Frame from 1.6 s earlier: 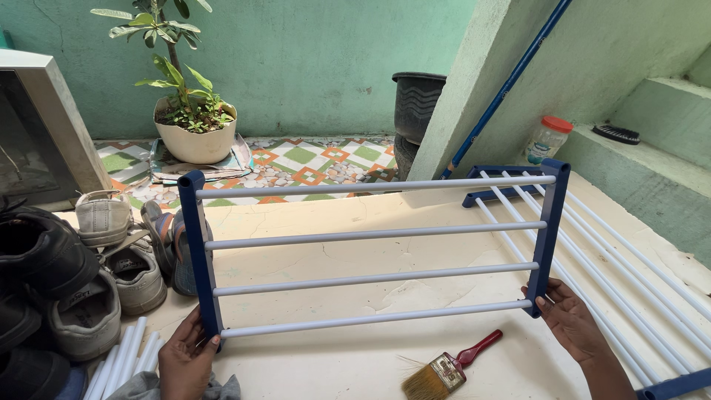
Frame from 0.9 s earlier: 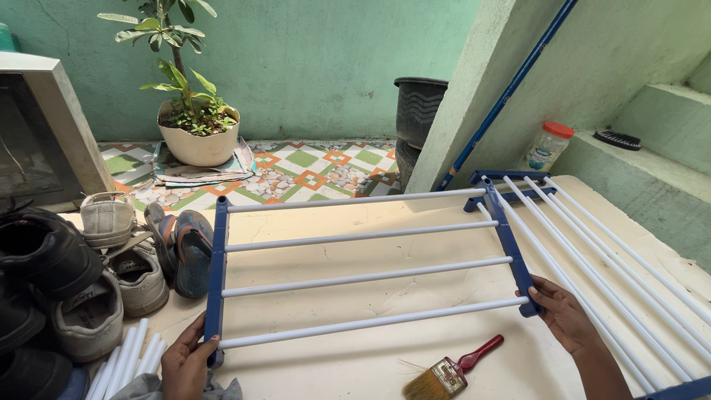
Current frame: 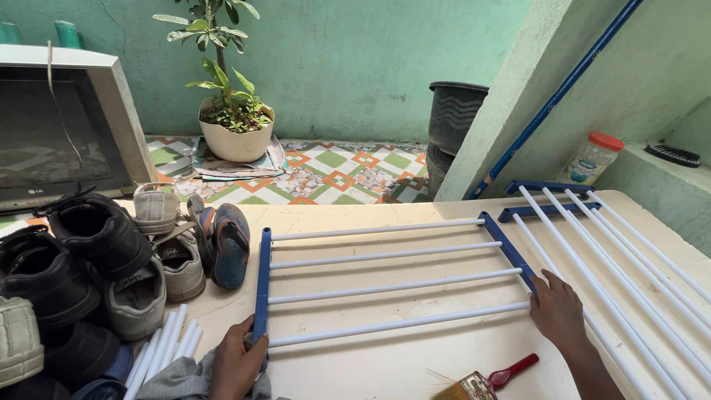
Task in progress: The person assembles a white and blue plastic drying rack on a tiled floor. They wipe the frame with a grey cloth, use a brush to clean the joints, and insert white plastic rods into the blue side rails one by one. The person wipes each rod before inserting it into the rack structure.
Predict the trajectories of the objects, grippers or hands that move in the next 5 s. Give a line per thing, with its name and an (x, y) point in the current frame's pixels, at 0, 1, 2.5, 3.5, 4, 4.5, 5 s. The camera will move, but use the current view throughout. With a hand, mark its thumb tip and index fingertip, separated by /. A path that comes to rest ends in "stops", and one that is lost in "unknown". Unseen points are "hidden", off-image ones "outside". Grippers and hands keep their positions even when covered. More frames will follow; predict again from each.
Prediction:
grey cloth: (187, 381) (187, 381) (268, 395) (254, 394) (253, 390) (252, 392) (255, 385)
short white plastic rod: hidden (178, 320) (336, 338) (334, 355) (332, 348) (331, 348) (331, 354)
left hand: (265, 338)/(250, 318) (199, 338)/(195, 331) (351, 347)/(359, 316) (348, 362)/(347, 358) (338, 357)/(344, 349) (340, 361)/(342, 357) (338, 360)/(346, 350)
right hand: (532, 295)/(533, 277) (367, 365)/(364, 361) (404, 328)/(395, 324) (389, 348)/(390, 344) (392, 344)/(392, 337) (390, 345)/(387, 342) (388, 355)/(386, 347)

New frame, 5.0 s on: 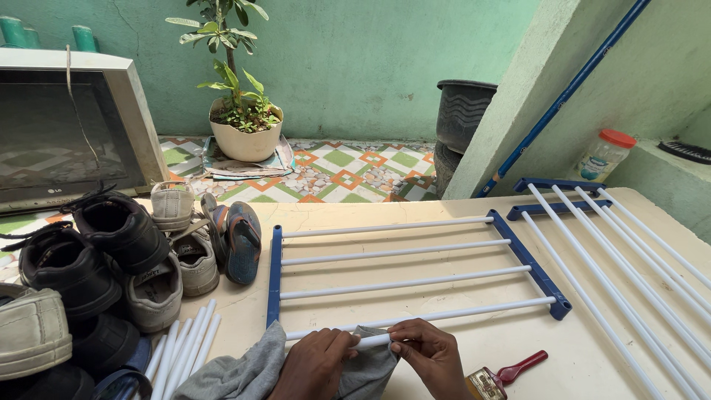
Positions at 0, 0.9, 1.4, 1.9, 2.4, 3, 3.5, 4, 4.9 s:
grey cloth: (267, 369) (338, 365) (288, 373) (288, 373) (279, 376) (330, 387) (338, 381) stops
short white plastic rod: (339, 346) (352, 329) (392, 342) (393, 335) (360, 364) (332, 330) (320, 320) (326, 326) (325, 327)
left hand: (346, 352)/(354, 342) (332, 339)/(332, 331) (367, 354)/(375, 368) (373, 363)/(365, 354) (374, 363)/(368, 353) (340, 329)/(342, 322) (314, 317)/(325, 313) (326, 324)/(333, 321) (331, 329)/(334, 322)
right hand: (395, 348)/(393, 339) (410, 332)/(409, 323) (408, 337)/(406, 317) (391, 345)/(388, 327) (369, 377)/(364, 354) (374, 365)/(370, 340) (395, 345)/(401, 335) (392, 349)/(393, 345) (390, 347)/(390, 342)

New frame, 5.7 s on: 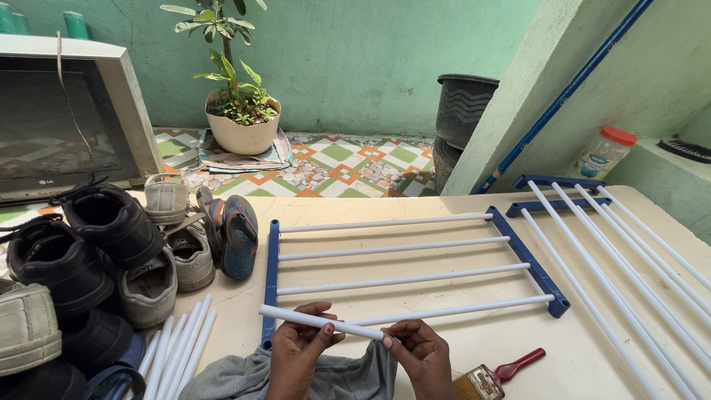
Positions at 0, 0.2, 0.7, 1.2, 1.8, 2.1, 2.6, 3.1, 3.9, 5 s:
grey cloth: (331, 378) (330, 378) (331, 378) (330, 378) (327, 379) (324, 380) (264, 373) (230, 377) (211, 370) (211, 370)
short white plastic rod: (322, 323) (321, 323) (323, 327) (320, 325) (305, 308) (314, 312) (411, 338) (404, 324) (407, 342) (348, 251)
left hand: (331, 323)/(329, 308) (334, 320)/(333, 317) (337, 330)/(330, 310) (336, 322)/(331, 317) (308, 311)/(306, 296) (308, 311)/(312, 295) (380, 374)/(369, 324) (317, 397)/(306, 390) (274, 298)/(265, 284) (272, 313)/(267, 293)
right hand: (388, 340)/(392, 329) (387, 340)/(393, 329) (387, 339)/(395, 329) (385, 340)/(393, 331) (378, 350)/(383, 344) (369, 365)/(373, 360) (404, 336)/(398, 332) (393, 334)/(393, 334) (391, 332)/(387, 320) (355, 247)/(338, 248)

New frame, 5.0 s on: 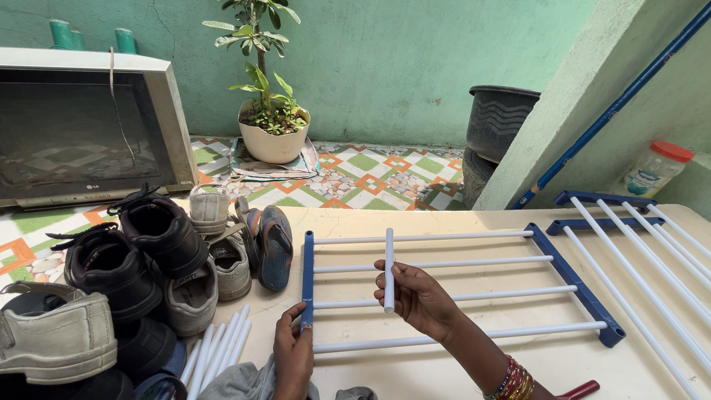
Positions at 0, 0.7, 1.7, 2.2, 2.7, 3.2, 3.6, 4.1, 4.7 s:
short white plastic rod: (389, 270) (421, 295) (370, 210) (317, 197) (314, 201) (311, 202) stops
right hand: (396, 266)/(378, 266) (406, 294)/(403, 285) (351, 218)/(353, 219) (307, 210)/(311, 208) (307, 217)/(310, 212) (305, 219)/(306, 212) (306, 218)/(306, 210) (306, 218)/(309, 212) (303, 221)/(313, 210)

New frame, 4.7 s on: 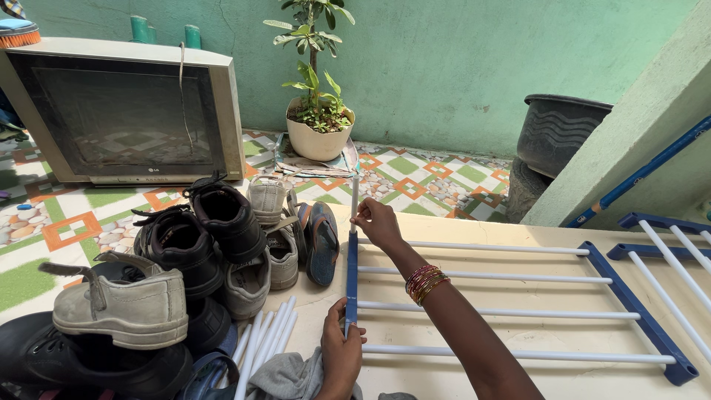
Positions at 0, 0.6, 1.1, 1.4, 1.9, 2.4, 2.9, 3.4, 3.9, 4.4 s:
right hand: (350, 222)/(360, 211) (347, 208)/(348, 201) (362, 188)/(355, 182) (355, 184)/(360, 182) (354, 188)/(363, 185) (348, 187)/(361, 182) (353, 189)/(366, 183) (355, 191)/(365, 185) (355, 187)/(352, 185) (351, 184)/(350, 184)

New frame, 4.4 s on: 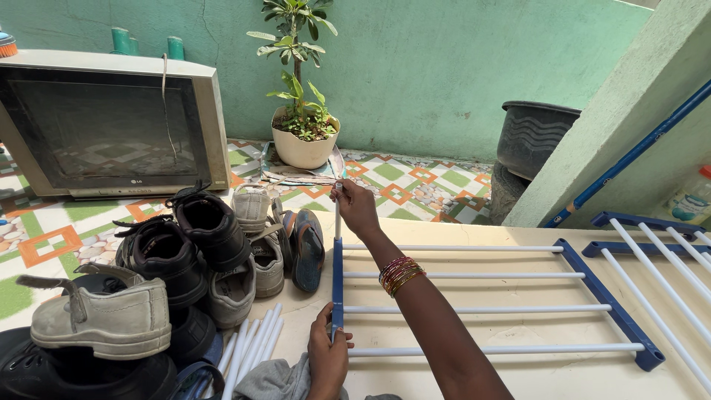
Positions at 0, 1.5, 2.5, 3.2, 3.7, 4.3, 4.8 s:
short white plastic rod: hidden hidden hidden hidden (229, 378) (217, 383) (443, 329)
right hand: (334, 190)/(334, 191) (335, 189)/(329, 188) (336, 187)/(333, 182) (319, 213)/(320, 187) (246, 350)/(236, 341) (255, 348)/(242, 342) (442, 347)/(429, 344)

